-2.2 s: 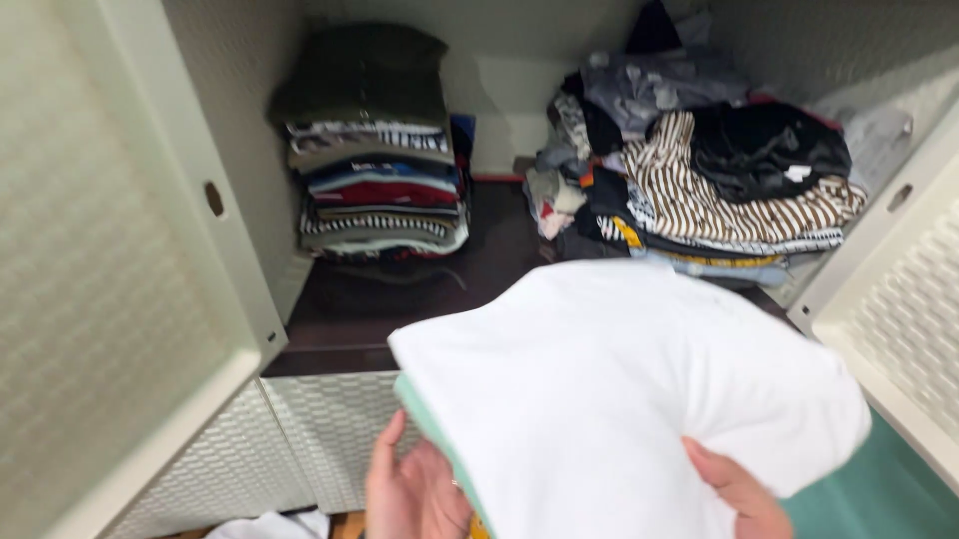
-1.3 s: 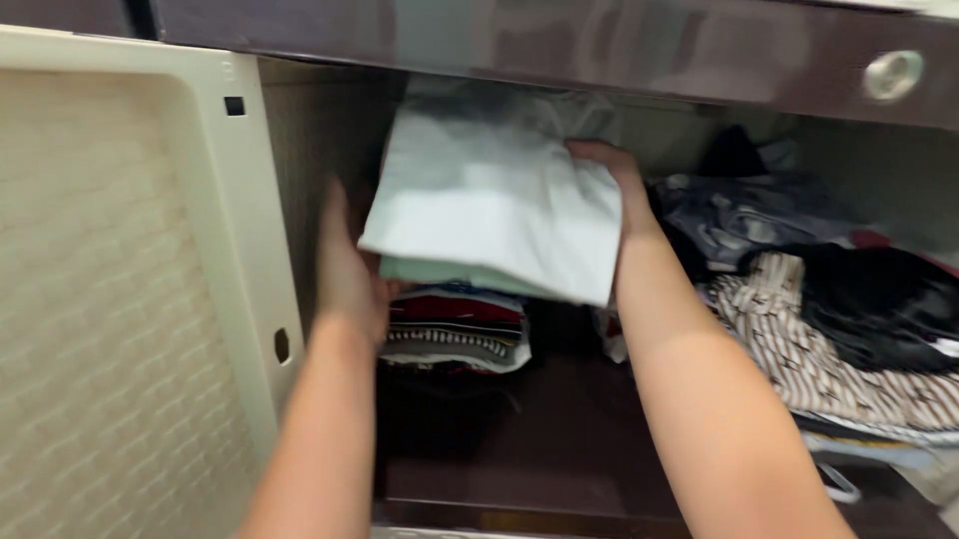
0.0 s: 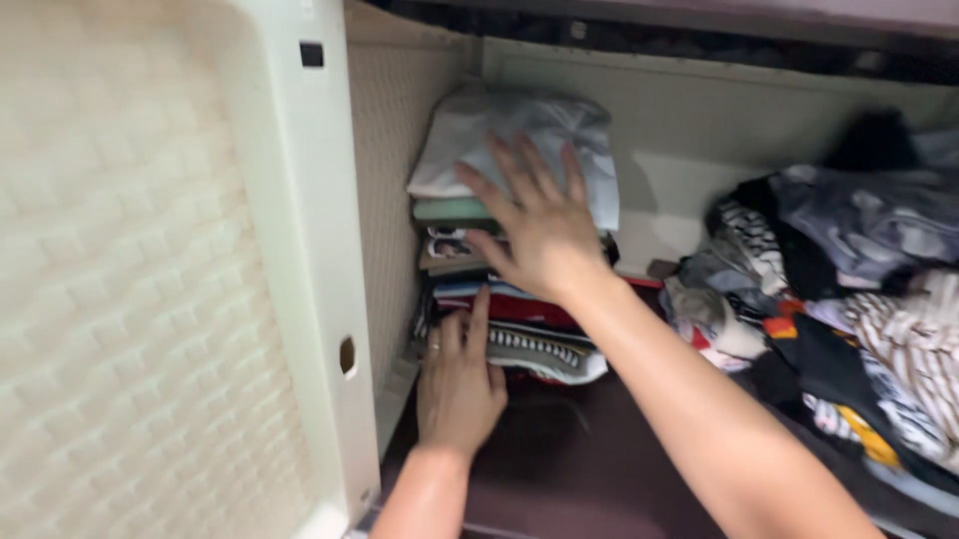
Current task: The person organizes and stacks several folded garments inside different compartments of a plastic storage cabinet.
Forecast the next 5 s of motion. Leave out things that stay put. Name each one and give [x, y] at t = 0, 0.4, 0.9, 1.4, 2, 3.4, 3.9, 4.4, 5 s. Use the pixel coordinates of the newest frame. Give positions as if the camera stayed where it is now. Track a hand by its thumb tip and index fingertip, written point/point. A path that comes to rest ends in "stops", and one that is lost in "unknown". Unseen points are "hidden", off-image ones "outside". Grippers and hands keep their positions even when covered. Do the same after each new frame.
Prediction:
folded white and mint shirts: [514, 154] [485, 208] stops
folded clothes bundle with yellow paisley top: hidden hidden outside outside outside outside [541, 169] [512, 130] [514, 125]
left hand: [489, 369]/[481, 286] [504, 396]/[514, 325] outside outside outside outside/[678, 423] [383, 140]/[420, 138] [477, 285]/[465, 266] [481, 292]/[478, 237]
right hand: [473, 237]/[468, 167] [536, 424]/[534, 339] outside outside outside outside [604, 127]/[578, 131] [555, 120]/[538, 127] [566, 112]/[562, 119]

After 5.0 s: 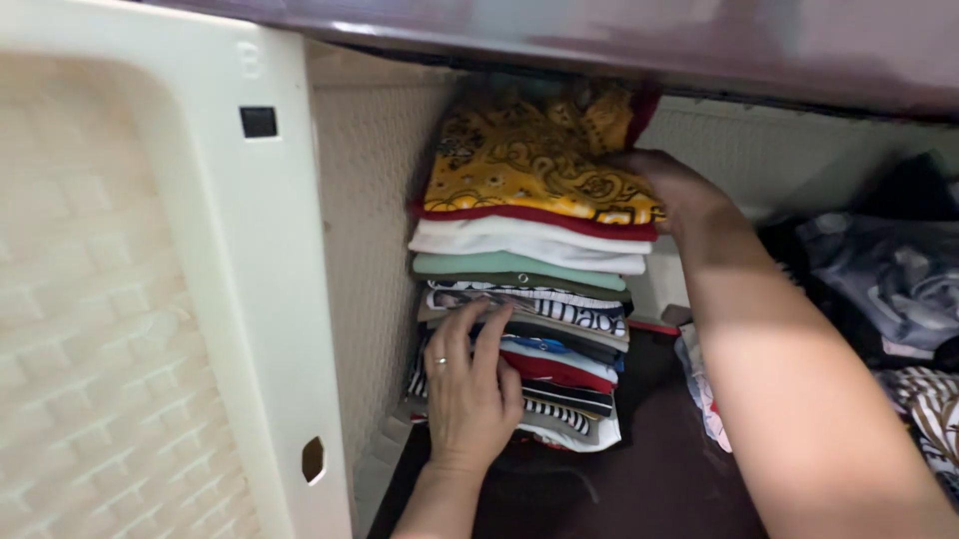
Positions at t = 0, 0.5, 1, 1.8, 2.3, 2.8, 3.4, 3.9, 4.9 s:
folded clothes bundle with yellow paisley top: [536, 168] [524, 176] [511, 215] stops
folded clothes bundle with beige leaf-print top: hidden hidden hidden outside outside outside outside [611, 216] [511, 150]
left hand: [502, 366]/[501, 307] [501, 365]/[489, 291] [547, 487]/[536, 410] outside outside outside outside [491, 134]/[559, 106] [474, 154]/[488, 139]
right hand: [596, 159]/[588, 162] [442, 208]/[470, 142] outside outside outside outside outside [749, 154]/[697, 159] [627, 90]/[582, 91]

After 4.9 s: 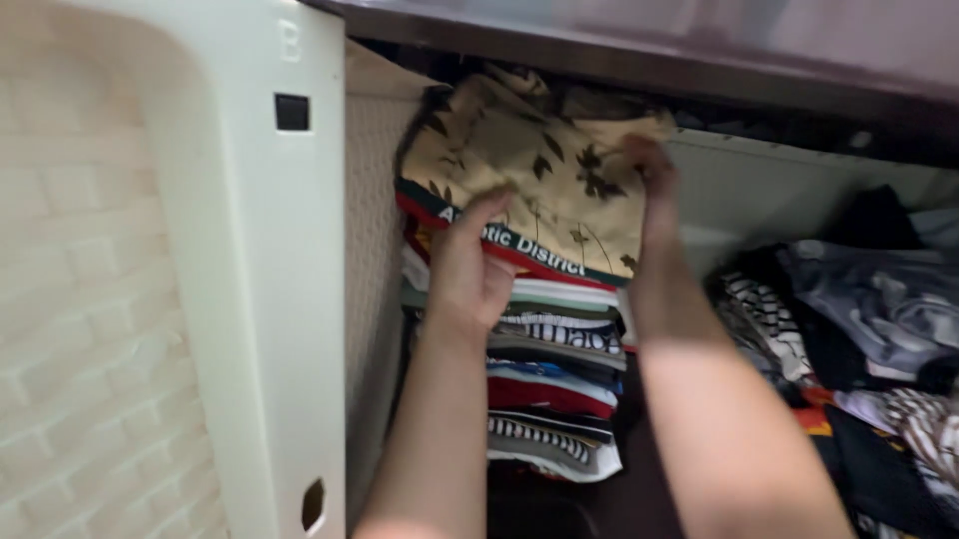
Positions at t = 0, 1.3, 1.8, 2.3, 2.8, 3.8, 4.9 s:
folded clothes bundle with beige leaf-print top: [524, 183] [498, 186] [500, 173] [533, 185] stops
left hand: [492, 188]/[500, 171] [472, 190]/[475, 181] [492, 288]/[456, 235] [503, 295]/[496, 233] [584, 322]/[563, 259] [608, 334]/[602, 275] outside/[818, 538]
right hand: [643, 130]/[594, 126] [456, 128]/[469, 99] [453, 125]/[477, 104] [476, 112]/[481, 103] [707, 217]/[679, 187] [611, 454]/[606, 418] outside

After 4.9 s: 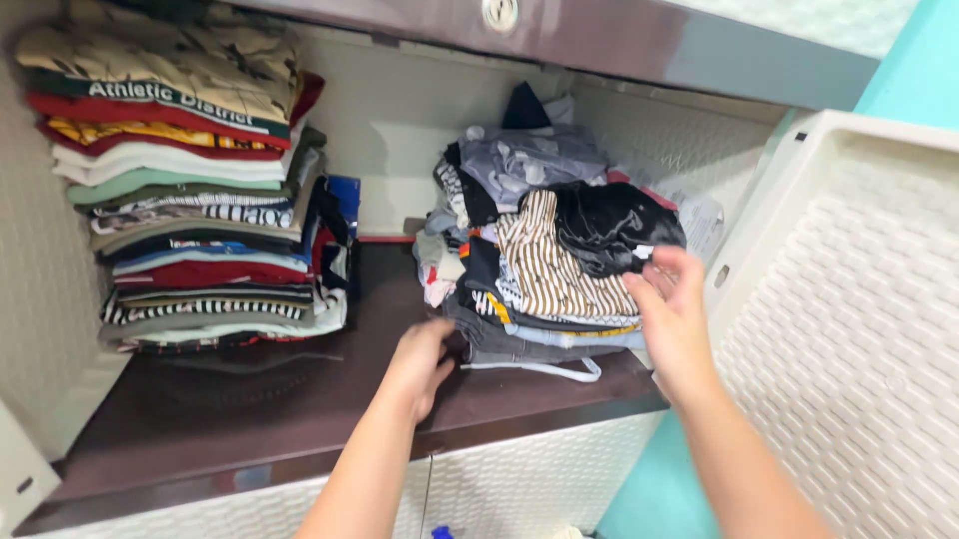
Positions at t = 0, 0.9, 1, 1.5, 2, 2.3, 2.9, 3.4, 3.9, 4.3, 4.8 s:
clothes pile with brown striped top: [547, 292] [483, 326] [445, 325] [372, 301] [367, 300] [370, 300] [377, 278] [370, 281] [368, 283] [362, 287] [379, 263]
clothes pile with lavender-gray top: [502, 180] [502, 180] [502, 180] [502, 180] [502, 180] [502, 180] [516, 224] [510, 228] [512, 227] [532, 237] [540, 235]
left hand: [454, 319]/[451, 322] [407, 334]/[346, 341] [370, 359]/[294, 353] [370, 425]/[350, 369] [484, 280]/[465, 222] [458, 263]/[435, 246] [438, 254]/[417, 238] [440, 253]/[414, 240] [437, 257]/[411, 242] [429, 254]/[405, 244] [352, 330]/[374, 283]
right hand: [619, 284]/[651, 247] [589, 321]/[556, 324] [550, 302]/[515, 307] [471, 264]/[445, 276] [461, 245]/[453, 262] [462, 247]/[459, 271] [519, 266]/[503, 274] [525, 291]/[537, 294] [448, 270]/[442, 250] [537, 330]/[513, 300] [575, 338]/[576, 266]

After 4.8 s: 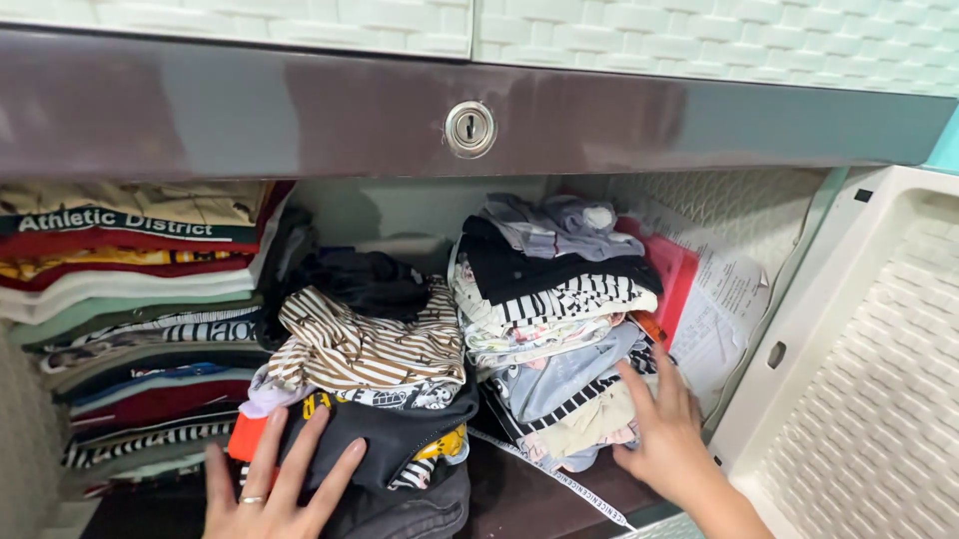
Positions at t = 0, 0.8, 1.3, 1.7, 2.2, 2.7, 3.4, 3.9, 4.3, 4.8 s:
clothes pile with brown striped top: [367, 397] [378, 318] [347, 339] [347, 340] [367, 368] stops
clothes pile with lavender-gray top: [557, 322] [529, 305] [534, 294] stops
black satin camisole with lace trim: [357, 283] [357, 283] [357, 283] [328, 249] [360, 332] outside outside outside hidden hidden
left hand: [338, 482]/[361, 425] [395, 424]/[407, 339] [380, 411]/[371, 343] [365, 398]/[366, 324] [339, 404]/[344, 342] outside outside outside outside unknown
right hand: [610, 450]/[603, 365] [526, 391]/[546, 326] [354, 281]/[357, 230] [396, 263]/[406, 262] [457, 287]/[436, 275] [459, 417]/[451, 415] outside/[462, 511] [418, 522]/[398, 501] outside outside

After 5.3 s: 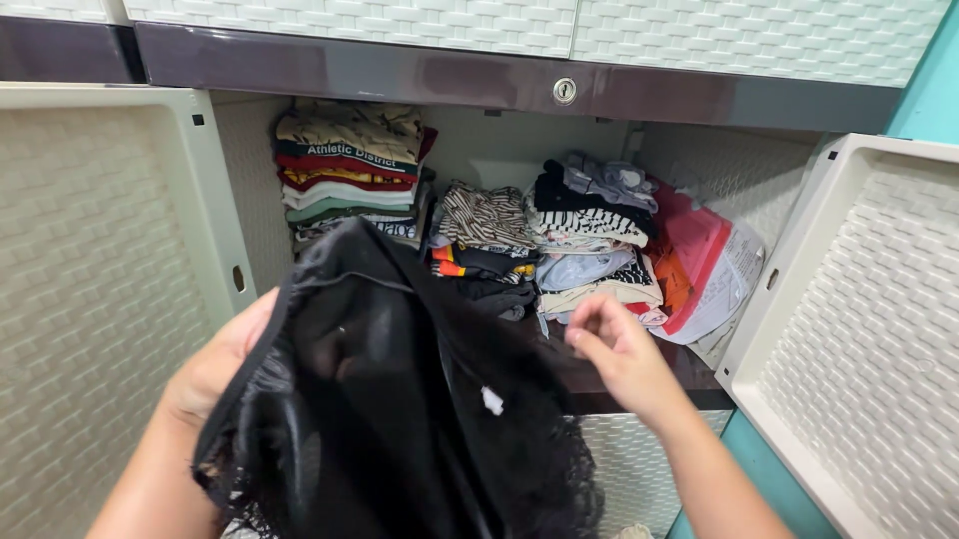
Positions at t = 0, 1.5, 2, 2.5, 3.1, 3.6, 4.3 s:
black satin camisole with lace trim: [397, 404] [486, 442] [521, 420] [549, 425] [448, 429] [449, 442] [501, 439]
left hand: [301, 360]/[357, 270] [329, 361]/[340, 340] [487, 439]/[491, 383] [434, 435]/[454, 436] [417, 357]/[444, 345] [413, 406]/[437, 394] [442, 394]/[445, 394]
right hand: [569, 329]/[570, 321] [646, 380]/[660, 388] [524, 296]/[514, 300] [568, 313]/[552, 311] [512, 471]/[469, 415] [550, 397]/[511, 408] [543, 371]/[531, 360]

